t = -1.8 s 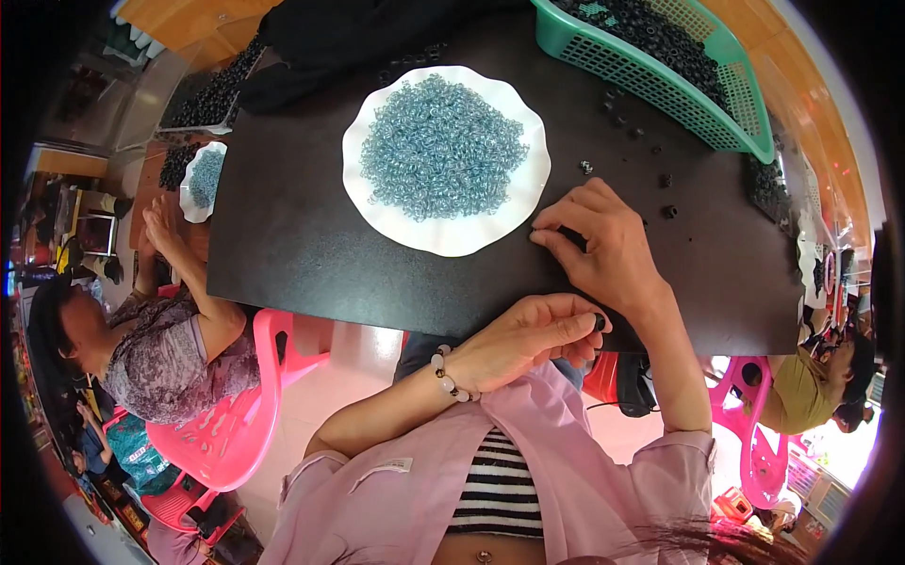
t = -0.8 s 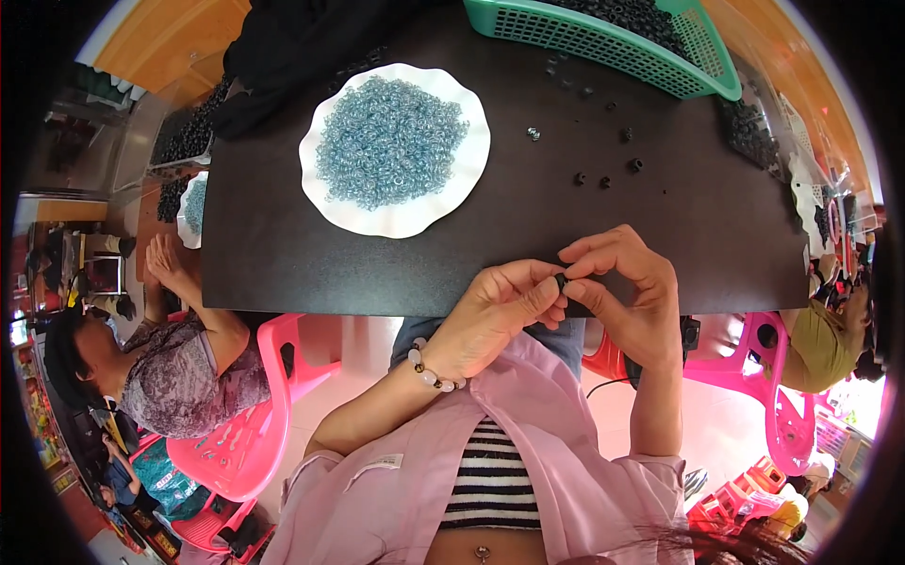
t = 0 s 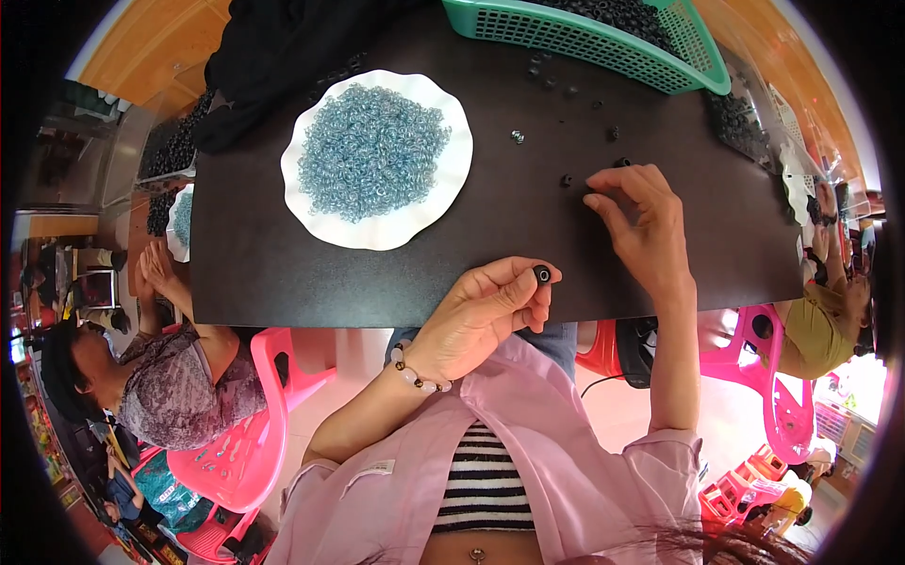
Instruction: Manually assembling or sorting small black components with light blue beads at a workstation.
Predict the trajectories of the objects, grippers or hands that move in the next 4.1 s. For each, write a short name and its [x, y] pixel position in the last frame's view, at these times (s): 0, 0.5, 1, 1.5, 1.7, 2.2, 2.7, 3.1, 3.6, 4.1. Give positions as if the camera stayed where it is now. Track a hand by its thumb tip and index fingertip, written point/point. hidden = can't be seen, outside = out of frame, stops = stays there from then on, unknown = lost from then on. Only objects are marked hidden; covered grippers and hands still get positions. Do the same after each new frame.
black plastic cap: [542, 274] [546, 277] [547, 276] [547, 276] [547, 271] [555, 275] [562, 284] [560, 287] [567, 309] [563, 308]
small black plastic part: [567, 181] [564, 189] [560, 189] [550, 177] [559, 200] [583, 274] [576, 287] [573, 289] [577, 305] [568, 311]
right hand: [599, 197]/[603, 181] [579, 191]/[576, 179] [572, 194]/[576, 180] [567, 181]/[563, 165] [573, 193]/[572, 178] [588, 277]/[588, 262] [581, 293]/[587, 278] [577, 297]/[583, 280] [580, 317]/[573, 288] [572, 325]/[548, 289]

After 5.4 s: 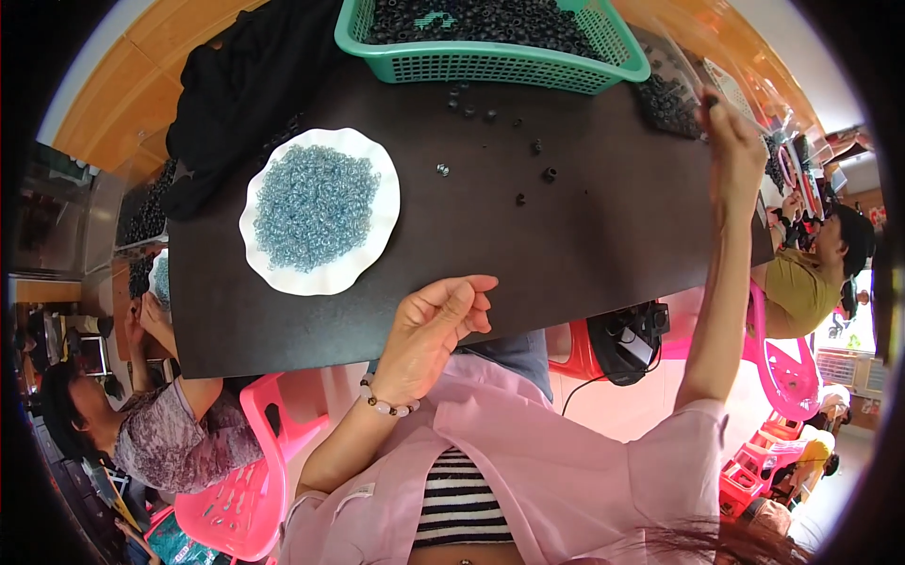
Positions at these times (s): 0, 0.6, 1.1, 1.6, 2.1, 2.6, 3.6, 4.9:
black plastic cap: [549, 175] [549, 175] [549, 175] [544, 206] [488, 288] [463, 280] [481, 290] [470, 274]
small clump of light blue beads: [443, 169] [443, 169] [443, 169] [443, 169] [443, 169] [443, 169] [484, 180] [493, 257]
left hand: [458, 288]/[486, 286] [469, 298]/[490, 282] [474, 299]/[493, 286] [470, 289]/[492, 280] [470, 285]/[499, 283] [447, 281]/[474, 282] [466, 288]/[491, 284] [493, 267]/[488, 267]
right hand: [713, 103]/[704, 88] [701, 71]/[700, 74] [583, 166]/[576, 146] [550, 217]/[545, 196] [492, 301]/[495, 271] [483, 212]/[485, 191] [501, 183]/[492, 168] [502, 251]/[499, 252]

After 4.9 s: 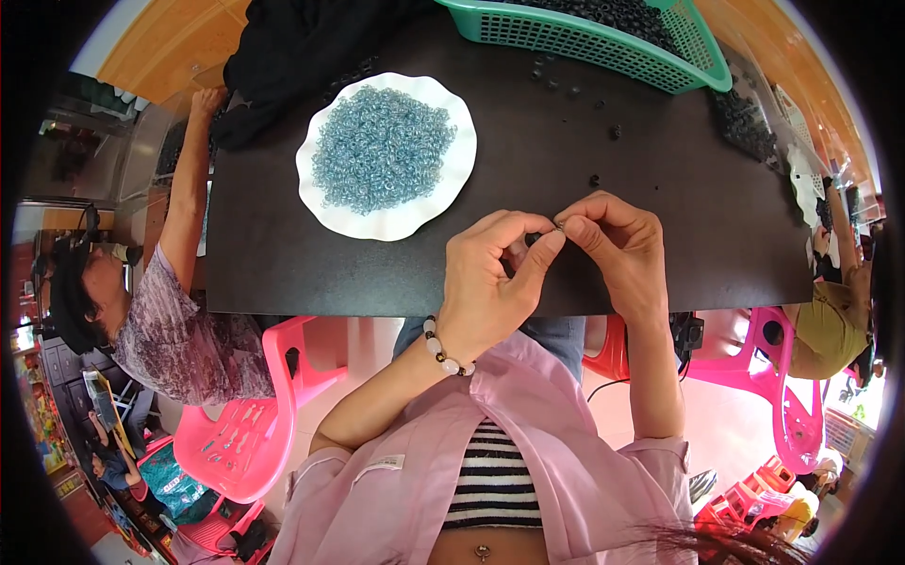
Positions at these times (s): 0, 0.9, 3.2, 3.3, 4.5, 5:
black plastic cap: [533, 239] hidden hidden hidden [528, 254] [519, 258]
small clump of light blue beads: [559, 226] [548, 183] [559, 183] [561, 186] [532, 140] [532, 140]
light blue bead: hidden hidden [562, 171] [563, 172] [585, 246] [527, 259]
left hand: [556, 237]/[551, 236] [543, 187]/[545, 214] [542, 178]/[549, 219] [543, 179]/[550, 221] [509, 249]/[536, 245] [508, 258]/[528, 248]
right hand: [568, 221]/[565, 223] [559, 185]/[554, 185] [578, 169]/[571, 159] [580, 169]/[573, 158] [585, 251]/[595, 237] [542, 275]/[537, 254]

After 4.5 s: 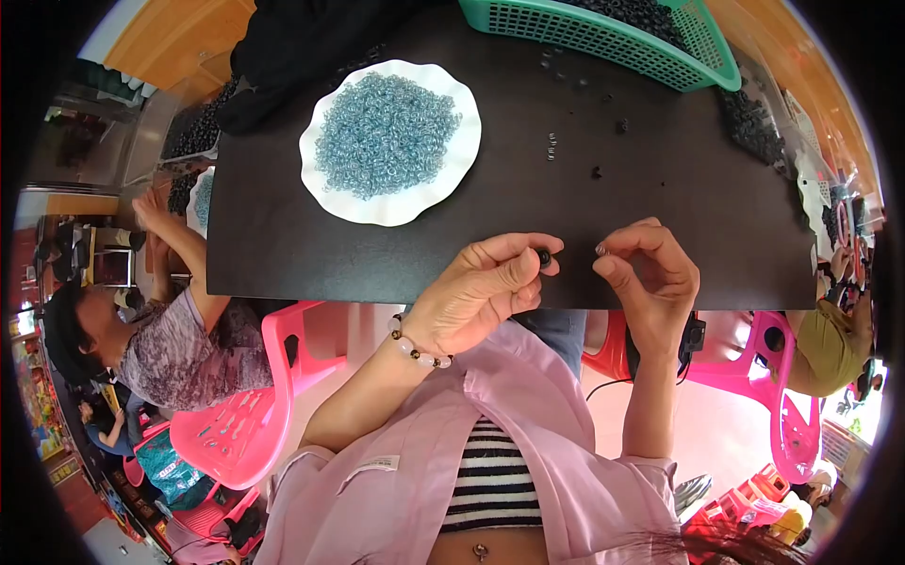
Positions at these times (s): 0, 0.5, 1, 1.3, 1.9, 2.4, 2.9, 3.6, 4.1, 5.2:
black plastic cap: [543, 257] [534, 262] [540, 270] [546, 273] [546, 244] [531, 228] [530, 225] [520, 231] [534, 236] [567, 239]
light blue bead: [601, 250] [543, 263] [545, 255] [546, 251] [549, 244] [533, 228] [533, 227] [522, 233] [535, 238] hidden
small black plastic part: hidden hidden hidden hidden hidden hidden hidden hidden [620, 96] [581, 238]
left hand: [523, 251]/[551, 247] [522, 261]/[542, 250] [526, 275]/[541, 261] [542, 282]/[550, 266] [533, 243]/[556, 246] [514, 222]/[548, 226] [514, 223]/[539, 219] [506, 230]/[530, 228] [520, 238]/[548, 227] [545, 233]/[557, 249]
right hand: [601, 255]/[612, 242] [557, 280]/[554, 259] [536, 301]/[541, 258] [543, 299]/[540, 257] [606, 197]/[609, 174] [623, 154]/[626, 138] [593, 143]/[587, 133] [629, 79]/[620, 67] [627, 98]/[623, 89] [587, 244]/[598, 229]

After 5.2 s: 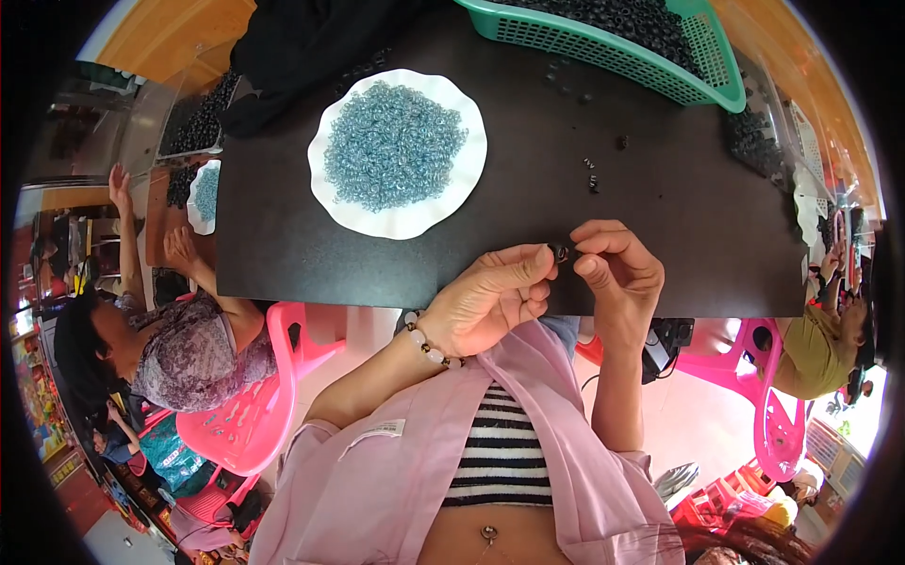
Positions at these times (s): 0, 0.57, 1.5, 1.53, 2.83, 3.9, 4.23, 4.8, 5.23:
black plastic cap: [557, 253] [559, 261] [554, 265] [554, 265] [559, 302] hidden hidden hidden hidden
small black plastic part: [570, 253] [570, 264] [567, 268] [567, 268] [566, 302] hidden hidden hidden hidden
left hand: [537, 247]/[548, 261] [542, 258]/[555, 265] [537, 256]/[549, 272] [537, 257]/[548, 272] [549, 305]/[553, 299] [522, 257]/[542, 252] [523, 262]/[543, 252] [527, 266]/[548, 256] [530, 261]/[552, 255]
right hand: [575, 259]/[586, 245] [573, 272]/[584, 257] [566, 281]/[585, 268] [565, 281]/[584, 268] [552, 333]/[543, 283] [796, 132]/[799, 124] [716, 142]/[716, 135] [589, 196]/[608, 175] [589, 189]/[600, 181]

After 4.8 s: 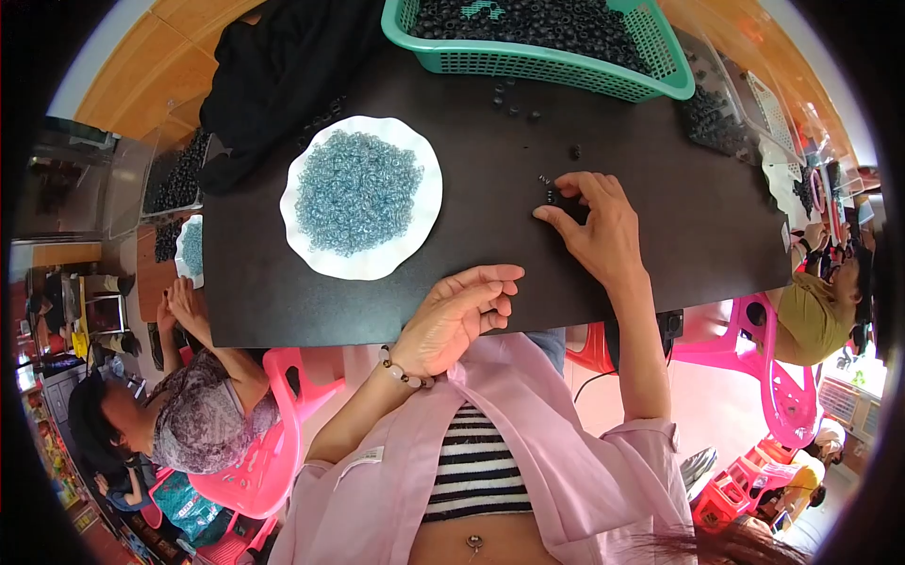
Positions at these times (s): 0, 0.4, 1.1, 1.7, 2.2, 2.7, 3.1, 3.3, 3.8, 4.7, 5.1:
small black plastic part: [534, 116] [534, 116] [534, 116] [519, 109] [520, 255] [508, 259] [509, 262] [514, 269] [510, 270] [509, 272] [506, 286]
light blue bead: [549, 194] [543, 197] [548, 168] [540, 212] [530, 256] [527, 265] [518, 268] [521, 267] hidden hidden hidden
left hand: [496, 287]/[516, 274] [498, 282]/[519, 273] [499, 281]/[520, 272] [495, 270]/[518, 263] [495, 258]/[516, 247] [487, 264]/[510, 251] [490, 270]/[507, 251] [503, 280]/[509, 254] [500, 281]/[504, 252] [497, 279]/[504, 253] [477, 281]/[500, 277]
right hand: [550, 209]/[565, 186] [549, 203]/[558, 192] [557, 169]/[560, 162] [527, 114]/[524, 101] [535, 265]/[525, 241] [533, 276]/[543, 265] [530, 278]/[531, 269] [529, 278]/[536, 266] [513, 282]/[514, 266] [510, 281]/[513, 267] [510, 292]/[509, 284]

